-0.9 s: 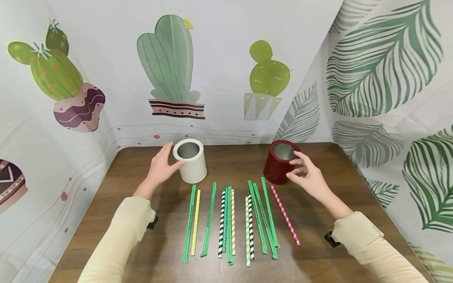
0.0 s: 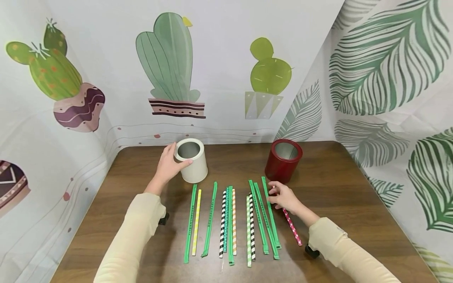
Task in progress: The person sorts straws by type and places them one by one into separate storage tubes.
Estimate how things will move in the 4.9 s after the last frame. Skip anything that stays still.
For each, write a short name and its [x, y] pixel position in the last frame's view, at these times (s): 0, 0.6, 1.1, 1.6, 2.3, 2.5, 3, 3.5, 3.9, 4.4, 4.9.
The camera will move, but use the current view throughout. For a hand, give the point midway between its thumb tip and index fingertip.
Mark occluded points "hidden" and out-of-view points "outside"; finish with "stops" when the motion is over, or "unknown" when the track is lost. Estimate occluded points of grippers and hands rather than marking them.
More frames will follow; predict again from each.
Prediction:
green paper-wrapped straw: [271, 212] [271, 213] [271, 213] [271, 212] [266, 190] [263, 181] [254, 167] [242, 145] [233, 131] [223, 120] [212, 130]
right hand: [269, 191] [264, 193] [264, 193] [265, 193] [261, 171] [258, 163] [250, 147] [242, 128] [236, 118] [229, 112] [220, 123]

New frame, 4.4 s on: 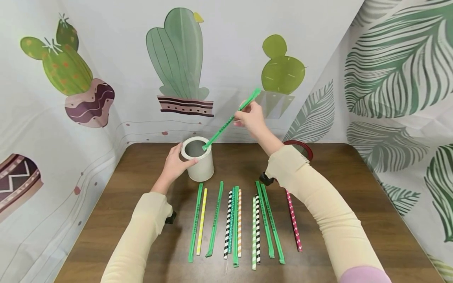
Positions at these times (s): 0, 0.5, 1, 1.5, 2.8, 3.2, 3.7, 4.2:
green paper-wrapped straw: [232, 119] [221, 129] [212, 142] [207, 149] stops
right hand: [239, 111] [229, 122] [220, 131] [214, 141] [238, 162] [252, 172] [262, 184] [266, 192]

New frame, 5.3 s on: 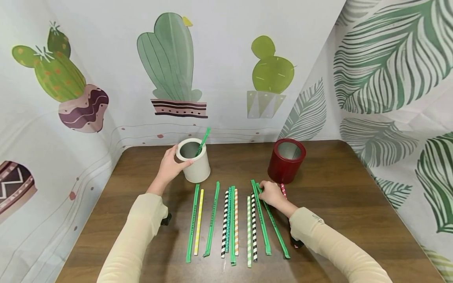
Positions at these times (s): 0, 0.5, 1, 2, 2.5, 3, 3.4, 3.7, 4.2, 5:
green paper-wrapped straw: [273, 221] [274, 219] [270, 205] [257, 184] [246, 166] [235, 150] [228, 136] [226, 127] [222, 125] [208, 140]
right hand: [261, 192] [261, 189] [259, 174] [252, 154] [247, 137] [245, 125] [244, 116] [245, 109] [239, 110] [225, 124]

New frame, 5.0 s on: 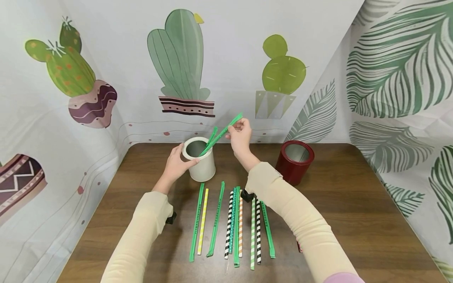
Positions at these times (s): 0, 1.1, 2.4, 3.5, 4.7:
green paper-wrapped straw: [216, 139] [206, 152] stops
right hand: [233, 124] [216, 141] [232, 159] [258, 180] [261, 194]

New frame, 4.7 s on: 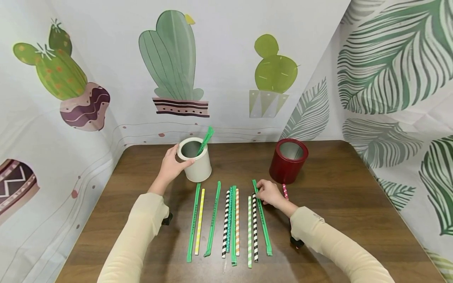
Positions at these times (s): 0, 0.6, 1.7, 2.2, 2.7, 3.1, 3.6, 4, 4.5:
green paper-wrapped straw: [263, 218] [266, 216] [261, 202] [255, 180] [249, 159] [241, 146] [234, 130] [229, 122] [220, 127]
right hand: [257, 192] [256, 191] [257, 176] [256, 156] [255, 136] [253, 125] [248, 114] [244, 108] [233, 115]

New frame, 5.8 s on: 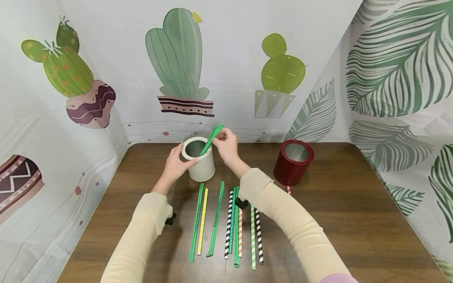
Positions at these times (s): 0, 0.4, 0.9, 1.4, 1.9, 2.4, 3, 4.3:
right hand: [215, 138] [211, 144] [214, 151] [223, 159] [230, 174] [233, 191] [239, 197] [233, 195]

